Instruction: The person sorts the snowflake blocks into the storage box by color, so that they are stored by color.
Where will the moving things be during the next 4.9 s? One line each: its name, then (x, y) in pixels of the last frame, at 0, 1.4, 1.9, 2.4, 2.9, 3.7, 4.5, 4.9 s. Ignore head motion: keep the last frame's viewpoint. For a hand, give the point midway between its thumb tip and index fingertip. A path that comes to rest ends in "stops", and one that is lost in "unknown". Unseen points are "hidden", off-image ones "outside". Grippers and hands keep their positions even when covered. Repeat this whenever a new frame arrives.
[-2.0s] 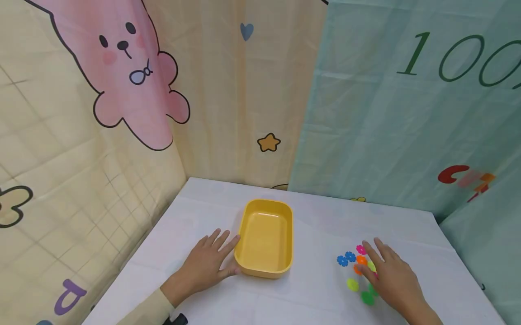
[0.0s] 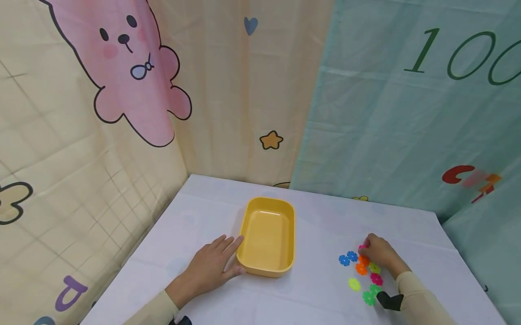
pink snowflake block: (362, 249) (288, 202) (266, 206) (257, 217) stops
right hand: (363, 251) (288, 200) (266, 206) (259, 214) (260, 212) (308, 207) (377, 250) (378, 272)

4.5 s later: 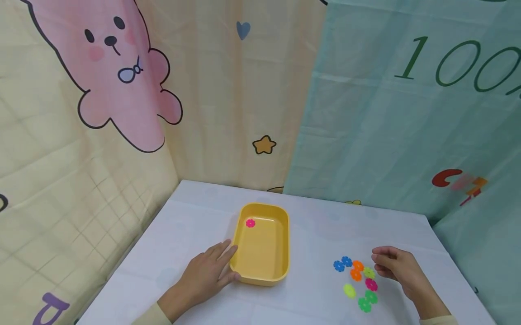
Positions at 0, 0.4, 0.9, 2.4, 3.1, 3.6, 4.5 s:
pink snowflake block: (371, 284) (371, 284) hidden (358, 274) (320, 232) (291, 216) (262, 219)
right hand: (372, 254) (373, 277) (372, 291) (362, 273) (323, 230) (294, 213) (263, 217)

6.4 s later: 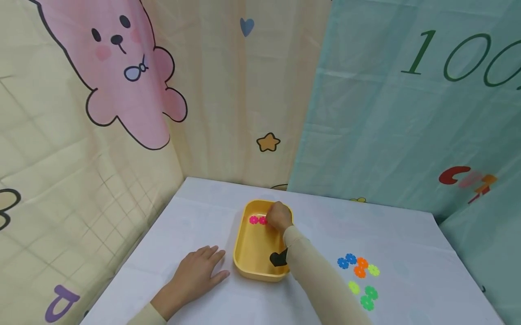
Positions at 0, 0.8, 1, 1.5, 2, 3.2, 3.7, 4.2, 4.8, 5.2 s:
blue snowflake block: (351, 258) (351, 258) (351, 258) (351, 258) (351, 258) (351, 258) (352, 259) (346, 250) (313, 224) (296, 217)
right hand: (266, 218) (316, 220) (342, 232) (371, 254) (365, 261) (351, 261) (352, 262) (346, 246) (313, 220) (296, 214)

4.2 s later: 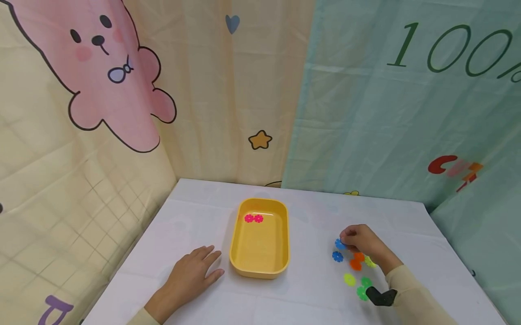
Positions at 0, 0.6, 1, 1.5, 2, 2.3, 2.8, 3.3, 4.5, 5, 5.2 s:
blue snowflake block: (340, 244) (307, 220) (290, 214) (264, 212) (254, 220) (250, 224) (247, 228) stops
right hand: (341, 240) (307, 216) (290, 211) (265, 211) (255, 219) (251, 224) (248, 226) (250, 224) (303, 220) (338, 233) (345, 233)

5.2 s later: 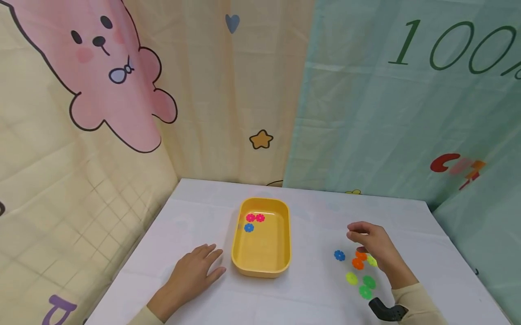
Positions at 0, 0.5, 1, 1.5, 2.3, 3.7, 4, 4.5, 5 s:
blue snowflake block: (339, 255) (339, 255) (338, 256) (335, 255) (335, 257) (303, 222) (292, 215) (274, 208) (263, 211)
right hand: (347, 233) (339, 249) (334, 260) (334, 259) (335, 260) (304, 218) (292, 211) (274, 206) (264, 209)

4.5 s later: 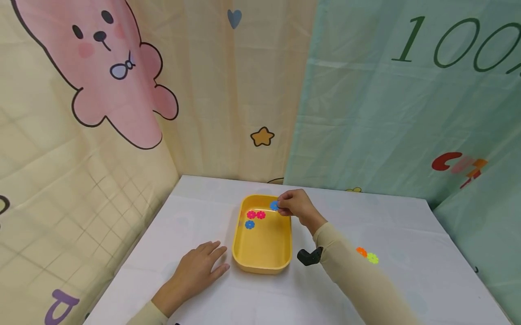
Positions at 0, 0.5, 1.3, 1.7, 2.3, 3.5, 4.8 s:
blue snowflake block: (275, 206) (264, 209) (259, 220) (260, 224) stops
right hand: (275, 204) (265, 207) (259, 218) (260, 222) (259, 217) (324, 219) (369, 257)

